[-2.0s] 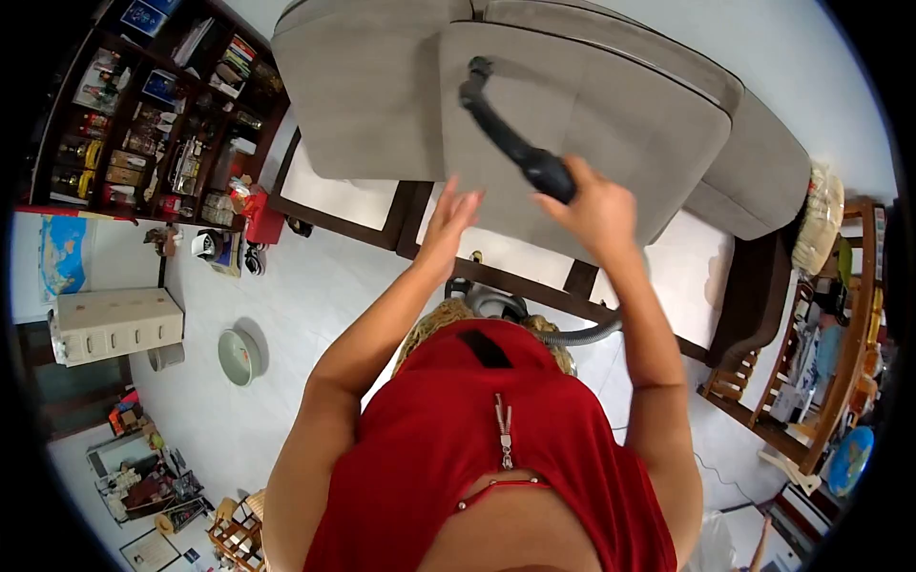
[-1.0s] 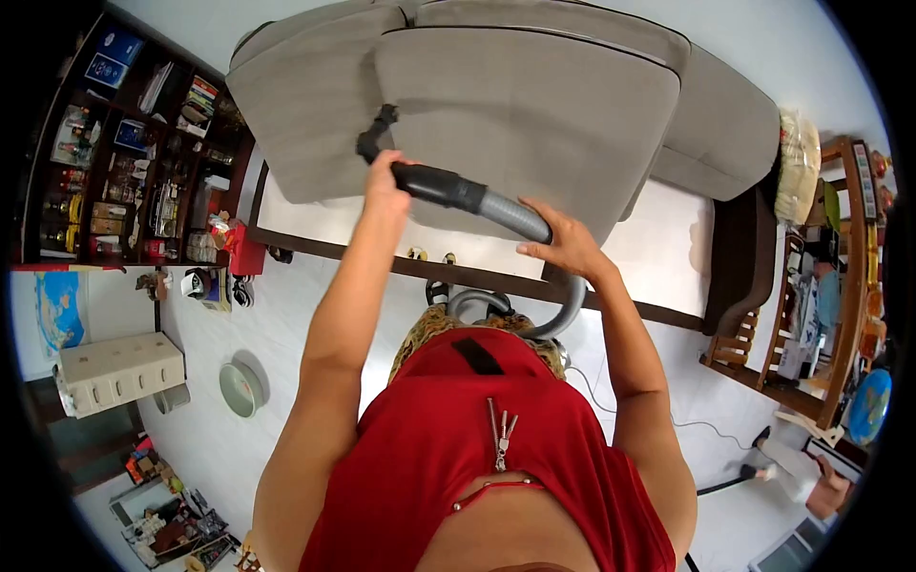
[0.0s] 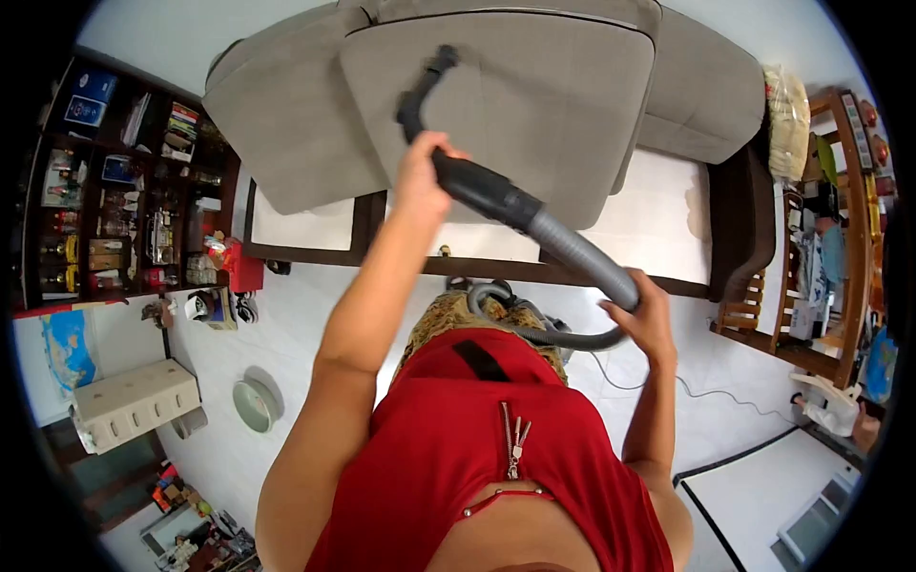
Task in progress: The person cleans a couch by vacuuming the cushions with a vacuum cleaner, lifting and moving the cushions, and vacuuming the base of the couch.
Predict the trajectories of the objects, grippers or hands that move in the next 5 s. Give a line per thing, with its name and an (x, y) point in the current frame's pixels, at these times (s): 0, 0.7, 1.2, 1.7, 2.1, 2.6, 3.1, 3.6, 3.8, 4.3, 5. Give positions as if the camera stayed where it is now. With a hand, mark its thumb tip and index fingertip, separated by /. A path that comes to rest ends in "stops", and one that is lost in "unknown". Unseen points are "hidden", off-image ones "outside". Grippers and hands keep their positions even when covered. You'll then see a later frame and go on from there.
vacuum cleaner with black handle and gray hose: (477, 186) (494, 146) (403, 138) (510, 137) (617, 189) (645, 171) (689, 201) (697, 209) (720, 212) (738, 189) (736, 183)
left hand: (440, 132)/(436, 147) (455, 105)/(445, 109) (371, 97)/(371, 110) (467, 95)/(459, 102) (596, 134)/(583, 135) (623, 113)/(601, 110) (693, 155)/(670, 153) (712, 180)/(682, 172) (718, 191)/(701, 183) (607, 193)/(600, 195) (592, 214)/(586, 214)
right hand: (604, 306)/(619, 274) (609, 291)/(627, 280) (576, 260)/(598, 244) (638, 272)/(648, 260) (706, 282)/(697, 276) (667, 221)/(680, 192) (681, 221)/(712, 182) (689, 220)/(708, 201) (710, 221)/(729, 204) (728, 198)/(736, 187) (727, 183)/(728, 178)

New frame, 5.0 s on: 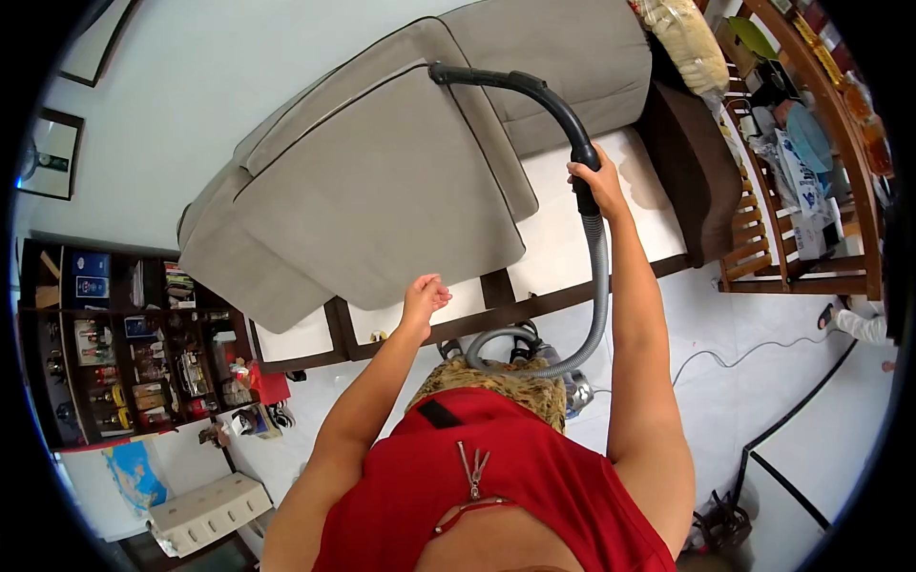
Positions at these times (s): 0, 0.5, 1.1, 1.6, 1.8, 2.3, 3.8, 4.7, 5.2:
vacuum cleaner with black handle and gray hose: (584, 156) (595, 197) (576, 166) (368, 266) (369, 269) (282, 254) (280, 305) (294, 308) (265, 315)
left hand: (437, 277)/(439, 277) (437, 279)/(439, 280) (423, 282)/(429, 283) (375, 287)/(398, 284) (334, 286)/(356, 282) (308, 295)/(318, 297) (250, 271)/(252, 275) (266, 273)/(264, 272) (232, 276)/(234, 281)
right hand: (568, 165)/(574, 155) (583, 206)/(590, 192) (559, 181)/(571, 160) (380, 278)/(357, 248) (379, 277)/(366, 254) (284, 262)/(276, 240) (327, 355)/(336, 334) (334, 359)/(346, 340) (285, 352)/(288, 312)

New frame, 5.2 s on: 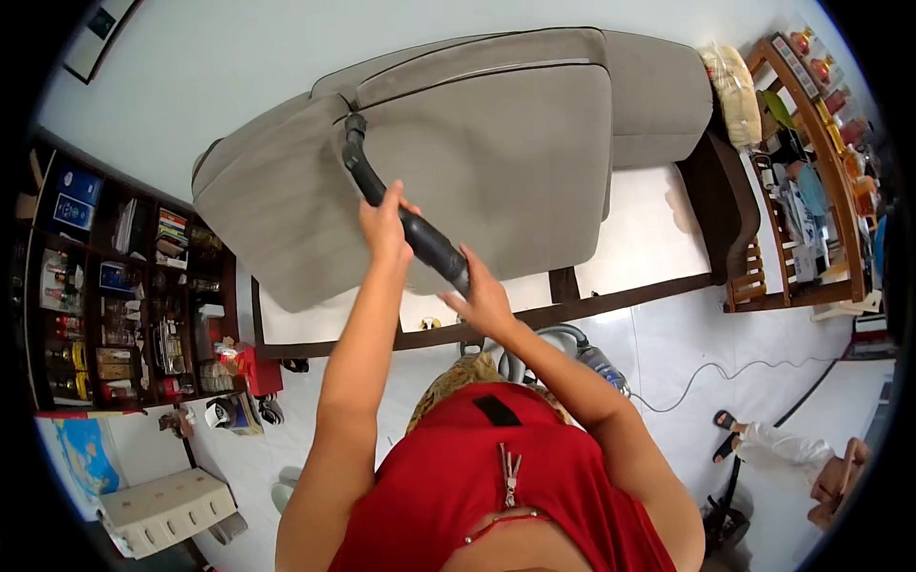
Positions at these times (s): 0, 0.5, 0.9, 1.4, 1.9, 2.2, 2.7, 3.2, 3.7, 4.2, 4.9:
vacuum cleaner with black handle and gray hose: (431, 246) (470, 240) (411, 212) (564, 175) (480, 145) (630, 149) (547, 151) (504, 214) (448, 206) (497, 245) (515, 278)
left hand: (399, 183)/(389, 193) (463, 202)/(452, 206) (393, 175)/(394, 180) (421, 163)/(436, 165) (421, 166)/(424, 167) (415, 172)/(415, 172) (484, 130)/(481, 132) (478, 183)/(466, 188) (408, 157)/(394, 160) (446, 186)/(424, 183) (485, 238)/(454, 224)
right hand: (441, 300)/(460, 249) (472, 268)/(477, 219) (428, 239)/(415, 190) (564, 195)/(562, 146) (496, 172)/(481, 119) (630, 171)/(631, 125) (552, 174)/(547, 121) (528, 236)/(503, 196) (546, 274)/(551, 255) (575, 311)/(582, 294) (599, 345)/(602, 325)

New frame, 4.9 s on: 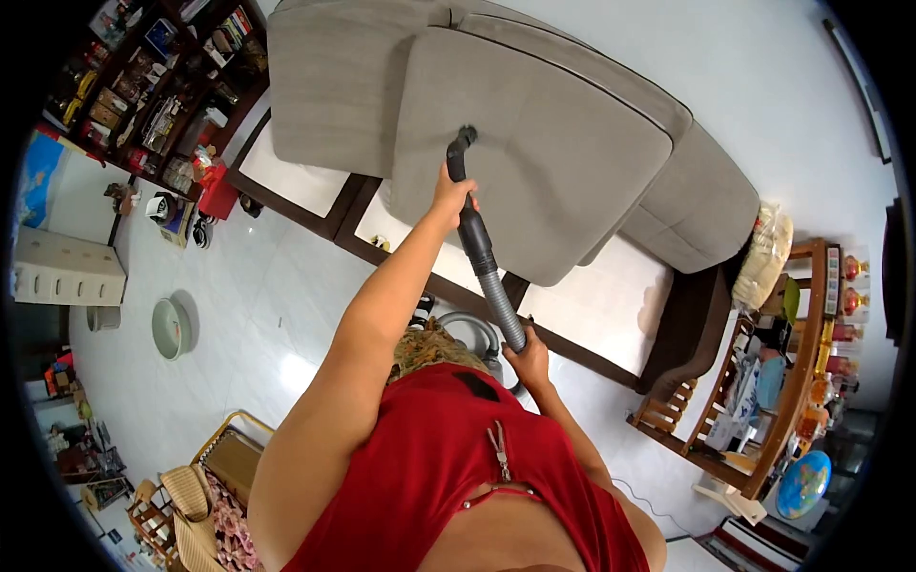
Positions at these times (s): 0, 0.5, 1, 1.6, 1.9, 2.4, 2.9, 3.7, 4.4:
vacuum cleaner with black handle and gray hose: (475, 237) (520, 174) (502, 264) (478, 205) (469, 247) (443, 182) (467, 236) (493, 256) (532, 288)
left hand: (475, 187)/(458, 161) (537, 116)/(521, 84) (502, 211)/(483, 182) (471, 155)/(447, 129) (460, 195)/(440, 170) (432, 133)/(407, 110) (454, 180)/(432, 151) (497, 200)/(481, 167) (539, 239)/(520, 204)
right hand: (504, 348)/(519, 333) (517, 300)/(535, 288) (521, 368)/(536, 354) (504, 311)/(522, 297) (505, 347)/(518, 331) (485, 287)/(500, 273) (505, 334)/(517, 319) (514, 358)/(527, 344) (538, 386)/(550, 376)

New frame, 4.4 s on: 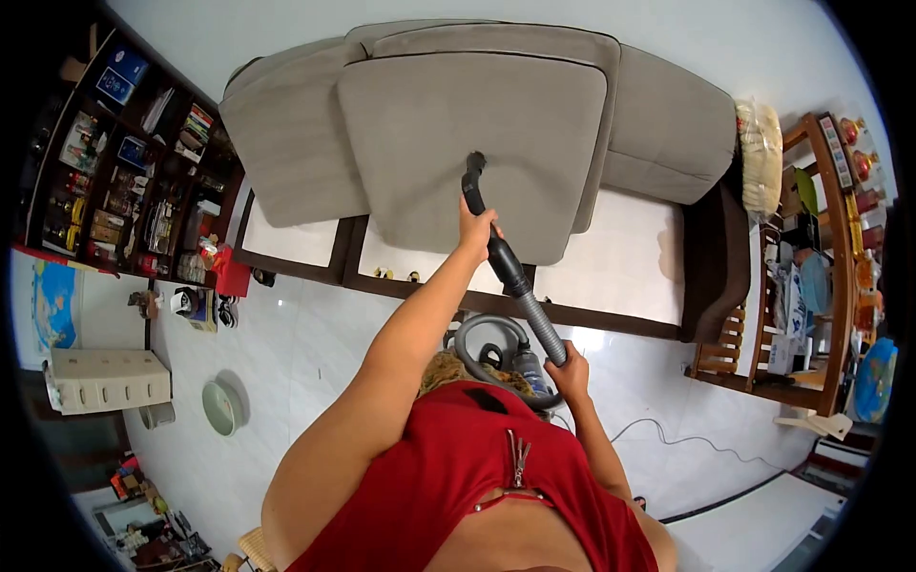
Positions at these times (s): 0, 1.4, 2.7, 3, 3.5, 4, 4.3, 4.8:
vacuum cleaner with black handle and gray hose: (507, 265) (426, 172) (430, 215) (433, 232) (422, 153) (365, 235) (393, 203) (366, 253)
left hand: (495, 215)/(470, 190) (420, 118)/(390, 96) (446, 154)/(424, 122) (459, 168)/(469, 148) (357, 263)/(375, 272) (307, 298)/(309, 295) (320, 251)/(324, 247) (299, 302)/(307, 293)
right hand: (548, 361)/(559, 347) (470, 284)/(483, 271) (418, 274)/(454, 248) (409, 245)/(457, 226) (387, 169)/(434, 151) (337, 233)/(366, 235) (358, 198)/(390, 205) (343, 254)/(370, 260)

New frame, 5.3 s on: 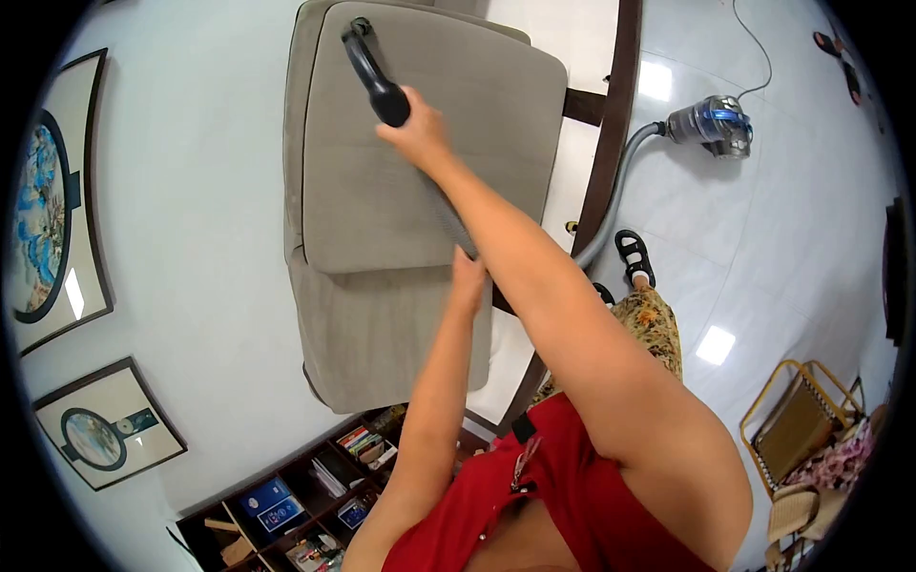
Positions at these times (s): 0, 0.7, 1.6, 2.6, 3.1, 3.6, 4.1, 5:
vacuum cleaner with black handle and gray hose: (389, 104) (390, 80) (420, 55) (491, 131) (406, 94) (496, 174) (447, 73) (471, 84)
left hand: (493, 244)/(482, 234) (502, 219)/(488, 212) (538, 191)/(525, 181) (418, 71)/(433, 84) (338, 39)/(347, 46) (436, 92)/(438, 98) (384, 4)/(385, 10) (431, 6)/(429, 13)
right hand: (380, 127)/(398, 91) (375, 96)/(394, 58) (413, 73)/(421, 41) (490, 155)/(492, 116) (400, 123)/(412, 80) (513, 221)/(519, 201) (479, 132)/(490, 120) (488, 148)/(500, 141)

